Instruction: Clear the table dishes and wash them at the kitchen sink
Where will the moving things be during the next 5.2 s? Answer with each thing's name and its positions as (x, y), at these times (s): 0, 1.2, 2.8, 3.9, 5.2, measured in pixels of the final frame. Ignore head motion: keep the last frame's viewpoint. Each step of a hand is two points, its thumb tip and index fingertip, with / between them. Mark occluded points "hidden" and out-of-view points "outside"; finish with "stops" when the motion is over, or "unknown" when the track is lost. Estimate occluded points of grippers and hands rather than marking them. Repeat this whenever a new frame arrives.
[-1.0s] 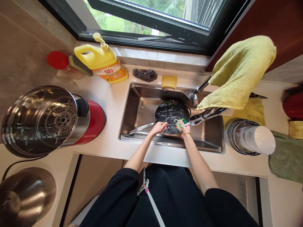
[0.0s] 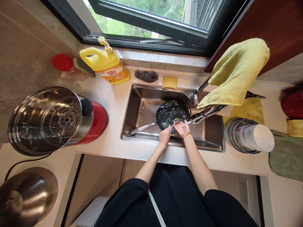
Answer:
green and yellow sponge: (178, 121) (176, 119) (171, 113) (171, 113) (167, 112)
metal spoon: (173, 125) (177, 124) hidden outside hidden
left hand: (171, 128)/(172, 128) (176, 125)/(177, 127) (189, 138)/(192, 137) outside (148, 131)/(147, 126)

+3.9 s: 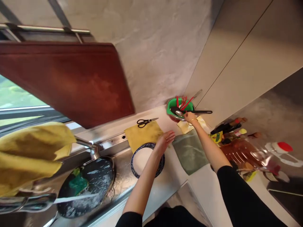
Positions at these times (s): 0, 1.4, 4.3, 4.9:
green and yellow sponge: (78, 183) (72, 188) (85, 195) (111, 164)
black frying pan with steel handle: (87, 187) (95, 182) (97, 189) (116, 180)
left hand: (168, 133)/(173, 131) outside outside (59, 225)/(65, 221)
right hand: (185, 116)/(184, 117) (69, 203)/(75, 188) (87, 199)/(85, 190) (109, 170)/(109, 167)

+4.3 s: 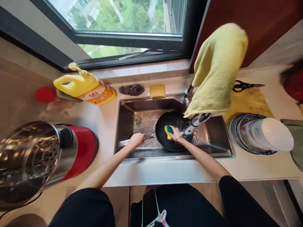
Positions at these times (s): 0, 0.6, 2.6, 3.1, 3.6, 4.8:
green and yellow sponge: (169, 131) (184, 117) (183, 119) (177, 129) (171, 140) (180, 131)
black frying pan with steel handle: (173, 131) (183, 131) (180, 131) stops
left hand: (143, 140)/(144, 139) (153, 141)/(155, 140) (151, 142)/(152, 141) (149, 141)/(151, 141) (151, 141)/(150, 140) (144, 217)/(147, 211)
right hand: (169, 134)/(167, 128) (183, 121)/(180, 119) (185, 121)/(184, 118) unknown

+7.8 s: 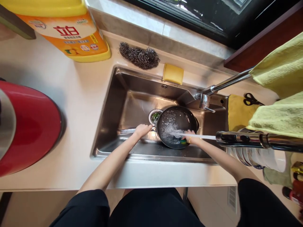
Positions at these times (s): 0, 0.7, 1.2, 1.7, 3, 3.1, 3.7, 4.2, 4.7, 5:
green and yellow sponge: hidden (185, 115) (168, 142) (156, 129) (166, 122) (163, 124) (175, 131) (179, 130) (183, 129) (183, 129)

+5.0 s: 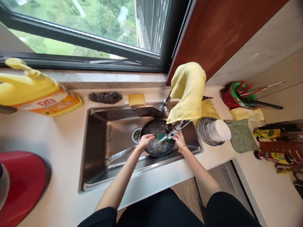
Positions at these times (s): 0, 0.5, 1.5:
stack of bowls and plates: (214, 131) (214, 131) (223, 134)
small yellow dishcloth: (208, 110) (208, 110) (219, 106)
left hand: (155, 137)/(155, 136) (175, 143)/(176, 143) (198, 110)/(197, 111)
right hand: (173, 138)/(173, 134) (196, 138)/(197, 138) (212, 142)/(213, 141)

